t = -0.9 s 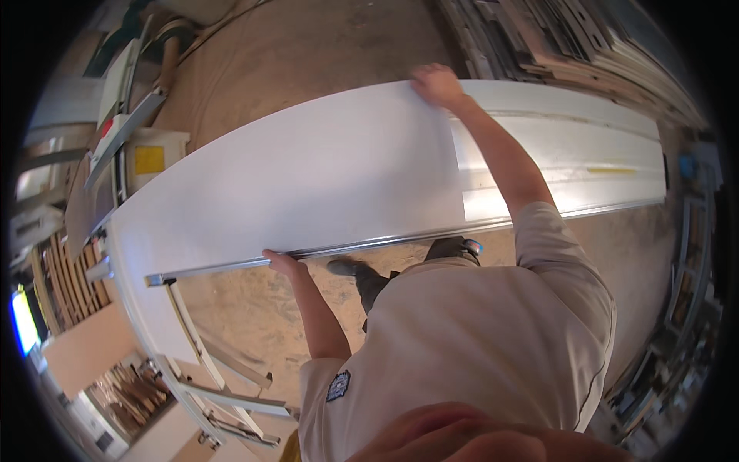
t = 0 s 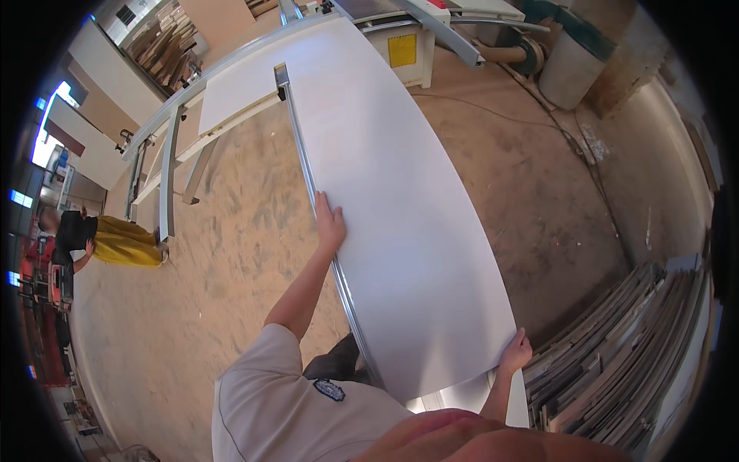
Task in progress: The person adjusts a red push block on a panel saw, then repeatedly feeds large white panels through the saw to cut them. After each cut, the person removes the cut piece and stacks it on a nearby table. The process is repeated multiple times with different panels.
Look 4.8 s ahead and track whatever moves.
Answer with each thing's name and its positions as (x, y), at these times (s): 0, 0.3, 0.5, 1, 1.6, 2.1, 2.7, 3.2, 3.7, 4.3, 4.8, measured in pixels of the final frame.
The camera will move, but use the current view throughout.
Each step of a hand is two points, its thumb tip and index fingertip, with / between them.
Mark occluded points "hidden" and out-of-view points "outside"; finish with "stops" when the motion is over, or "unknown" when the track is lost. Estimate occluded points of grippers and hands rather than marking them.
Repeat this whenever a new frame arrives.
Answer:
large white L-shaped panel: (375, 185) (377, 181) (377, 183) (378, 183) (378, 183) (379, 185) (376, 189) (369, 181) (362, 184) (360, 179) (363, 198)
aluminium sliding saw table: (445, 400) (445, 400) (445, 400) (445, 400) (445, 400) (445, 400) (466, 401) (454, 397) (435, 375) (437, 350) (437, 359)
left hand: (337, 208)/(321, 193) (335, 208)/(323, 192) (333, 206)/(321, 191) (332, 207)/(322, 191) (332, 206)/(323, 191) (331, 206)/(323, 190) (335, 206)/(328, 190) (334, 195)/(328, 183) (354, 275)/(352, 276) (360, 260)/(358, 264) (365, 276)/(362, 279)
right hand: (523, 328)/(517, 335) (521, 328)/(514, 336) (520, 328)/(513, 336) (518, 328)/(511, 336) (519, 328)/(512, 336) (517, 328)/(509, 336) (435, 362)/(441, 352) (421, 343)/(424, 336) (415, 312)/(414, 307) (415, 289)/(411, 284) (420, 304)/(416, 299)

